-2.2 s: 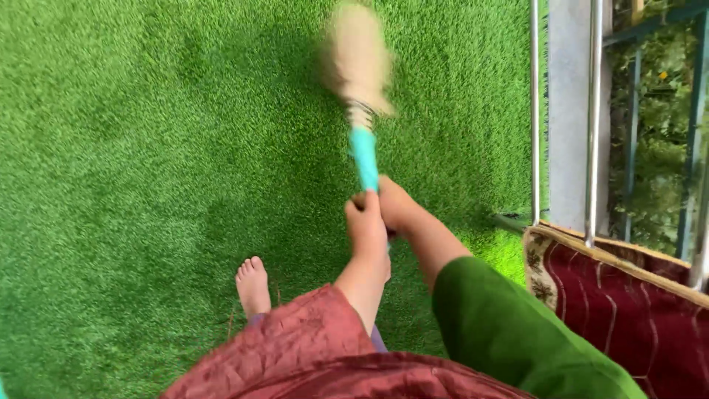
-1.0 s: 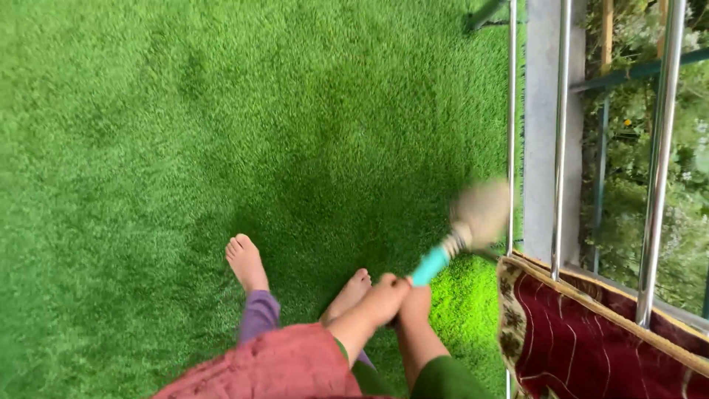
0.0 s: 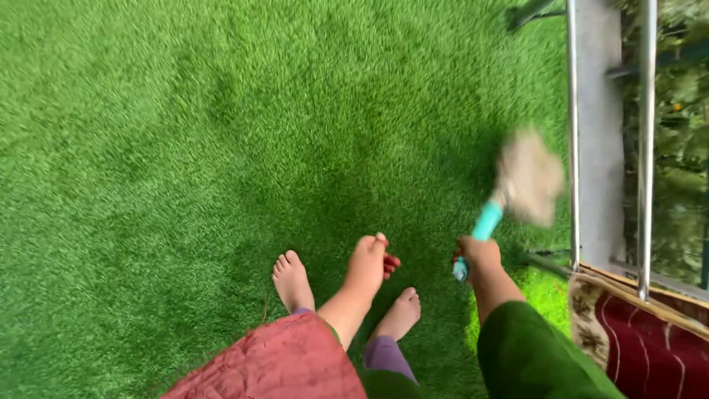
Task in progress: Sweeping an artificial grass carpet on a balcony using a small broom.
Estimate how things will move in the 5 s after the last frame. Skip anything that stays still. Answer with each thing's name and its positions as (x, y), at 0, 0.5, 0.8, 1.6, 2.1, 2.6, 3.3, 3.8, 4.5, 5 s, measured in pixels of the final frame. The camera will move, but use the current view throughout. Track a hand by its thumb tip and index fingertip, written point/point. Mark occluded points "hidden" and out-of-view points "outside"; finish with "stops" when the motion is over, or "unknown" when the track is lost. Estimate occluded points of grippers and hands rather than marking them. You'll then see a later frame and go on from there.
small straw broom with turquoise handle: (500, 197) (483, 214) (487, 164) (462, 92) (484, 113) (466, 118) (432, 110) (458, 100) (443, 102) (536, 150)
left hand: (380, 236)/(388, 246) (358, 228)/(371, 234) (353, 193)/(362, 199) (367, 112)/(357, 104) (345, 150)/(352, 106) (341, 143)/(345, 102) (339, 139)/(348, 104) (340, 141)/(348, 103) (334, 136)/(344, 106) (333, 130)/(340, 109)
right hand: (460, 240)/(463, 243) (432, 269)/(443, 271) (438, 201)/(442, 204) (424, 153)/(427, 158) (462, 143)/(489, 131) (452, 153)/(473, 136) (429, 151)/(437, 139) (445, 137)/(454, 130) (439, 140)/(445, 137) (501, 162)/(504, 164)

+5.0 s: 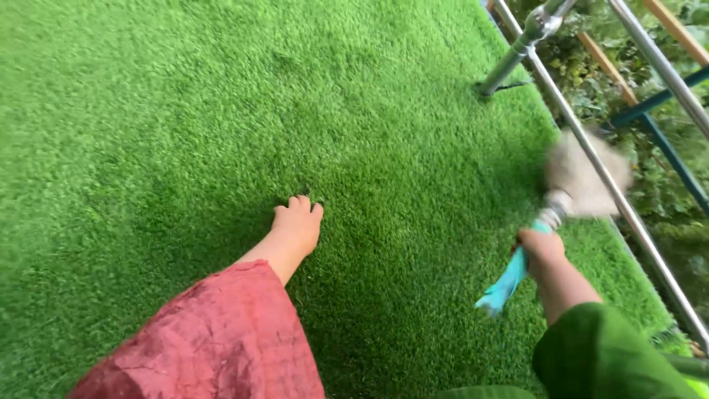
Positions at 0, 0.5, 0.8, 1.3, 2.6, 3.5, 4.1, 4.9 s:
small straw broom with turquoise handle: (553, 212) (520, 200) (494, 188) (576, 221) (462, 224) (563, 371) (566, 371) (545, 283)
left hand: (309, 230)/(315, 204) (312, 226)/(315, 206) (308, 229)/(314, 207) (308, 228)/(313, 209) (387, 226)/(380, 209) (349, 270)/(362, 211) (345, 265)/(354, 204) (291, 223)/(290, 189)
right hand: (518, 234)/(521, 238) (500, 236)/(508, 230) (481, 224)/(488, 222) (534, 233)/(540, 237) (452, 267)/(466, 251) (511, 375)/(516, 381) (519, 371)/(522, 379) (502, 278)/(511, 289)

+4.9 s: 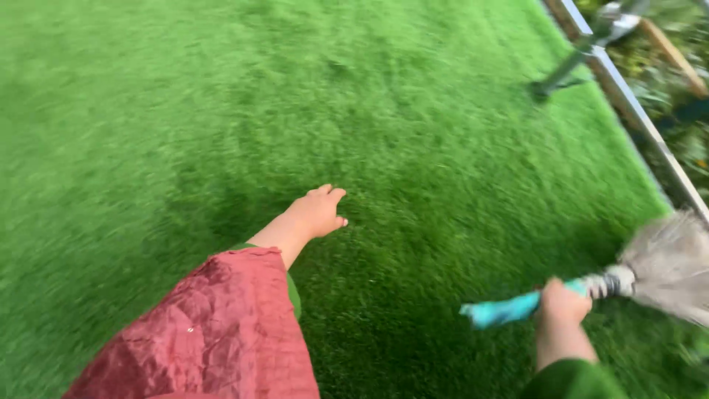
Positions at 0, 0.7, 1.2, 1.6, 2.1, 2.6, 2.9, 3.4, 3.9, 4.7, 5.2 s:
small straw broom with turquoise handle: (600, 286) (585, 219) (483, 170) (628, 288) (476, 165) (582, 262) (442, 191) (590, 335) (500, 160) (461, 187) (501, 264)
left hand: (343, 224)/(341, 190) (330, 225)/(325, 191) (343, 230)/(338, 197) (333, 241)/(332, 206) (340, 250)/(337, 208) (346, 225)/(336, 197) (371, 235)/(366, 196) (350, 251)/(363, 199) (347, 241)/(363, 202) (351, 235)/(364, 203) (351, 229)/(362, 201)
right hand: (553, 280)/(563, 291) (541, 224)/(551, 234) (466, 213)/(477, 203) (577, 245)/(582, 250) (466, 205)/(476, 203) (539, 255)/(549, 270) (433, 234)/(443, 227) (546, 334)/(566, 352) (489, 200)/(495, 199) (454, 230)/(466, 225) (461, 276)/(466, 285)

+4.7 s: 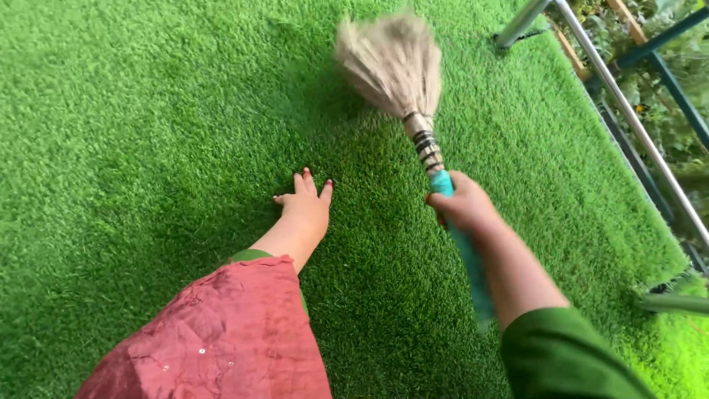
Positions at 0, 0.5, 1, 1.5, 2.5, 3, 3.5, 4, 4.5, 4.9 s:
small straw broom with turquoise handle: (429, 153) (472, 227) (517, 284) (396, 156) (548, 324) (507, 187) (391, 316) (503, 349) (301, 194) (490, 373)
left hand: (318, 216)/(329, 179) (318, 209)/(326, 177) (315, 213)/(324, 176) (308, 212)/(324, 178) (538, 391)/outside (563, 355)/(547, 351) outside outside (405, 364)/(404, 362) outside
right hand: (425, 199)/(436, 193) (434, 243)/(440, 252) (471, 274)/(473, 282) (368, 187)/(380, 186) (514, 342)/(505, 360) (540, 270)/(523, 279) (404, 388)/(413, 370) outside (331, 309)/(332, 283) (447, 396)/outside

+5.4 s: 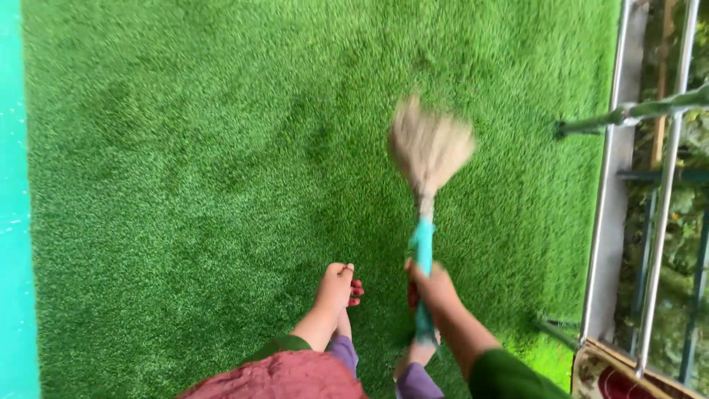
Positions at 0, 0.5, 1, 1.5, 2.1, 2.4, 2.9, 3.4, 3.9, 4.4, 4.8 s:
small straw broom with turquoise handle: (425, 207) (394, 172) (345, 299) (350, 207) (355, 161) (332, 229) (342, 211) (294, 357) (340, 173) (266, 354) (318, 105)
left hand: (351, 265)/(352, 270) (343, 273)/(349, 278) (342, 282)/(335, 290) (366, 291)/(368, 297) (364, 329)/(358, 342) (356, 321)/(362, 323) (361, 349)/(359, 345) (310, 374)/(313, 373) (323, 377)/(330, 375) (246, 343)/(244, 345) (261, 294)/(256, 296)
right hand: (409, 263)/(408, 273) (397, 229)/(400, 235) (386, 348)/(391, 352) (410, 260)/(416, 267) (395, 183)/(402, 184) (399, 280)/(400, 258) (383, 215)/(385, 215) (349, 368)/(334, 338) (358, 221)/(366, 217) (311, 351)/(296, 332) (327, 169)/(341, 136)

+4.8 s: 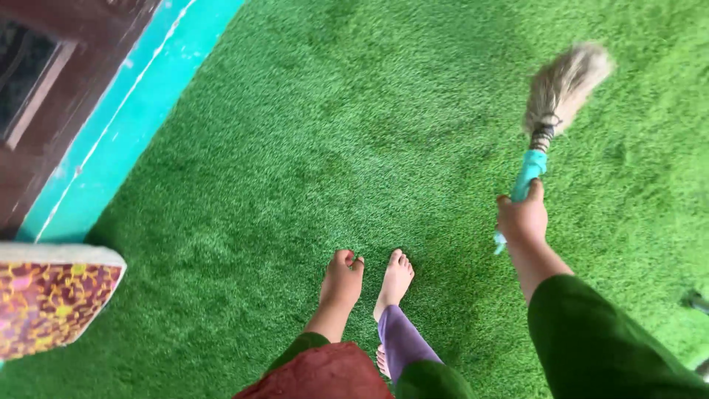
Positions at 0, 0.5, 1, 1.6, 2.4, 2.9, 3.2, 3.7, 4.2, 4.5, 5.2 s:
small straw broom with turquoise handle: (541, 140) (324, 255) (417, 127) (410, 137) (377, 142) (283, 116) (236, 162) (424, 59) (371, 80) (462, 38) (475, 36)
left hand: (360, 255)/(350, 253) (330, 243)/(320, 241) (329, 233)/(322, 233) (230, 223)/(230, 221) (233, 212)/(232, 214) (233, 175)/(246, 192) (234, 177)/(246, 196) (285, 121)/(291, 132) (283, 117)/(288, 127) (285, 106)/(289, 118) (250, 69)/(256, 76)
right hand: (502, 196)/(535, 178) (380, 282)/(353, 259) (409, 207)/(432, 180) (399, 187)/(412, 186) (379, 192)/(391, 197) (250, 188)/(267, 194) (250, 204)/(266, 204) (375, 124)/(399, 119) (372, 127)/(391, 126) (406, 91)/(444, 92) (423, 69)/(449, 78)

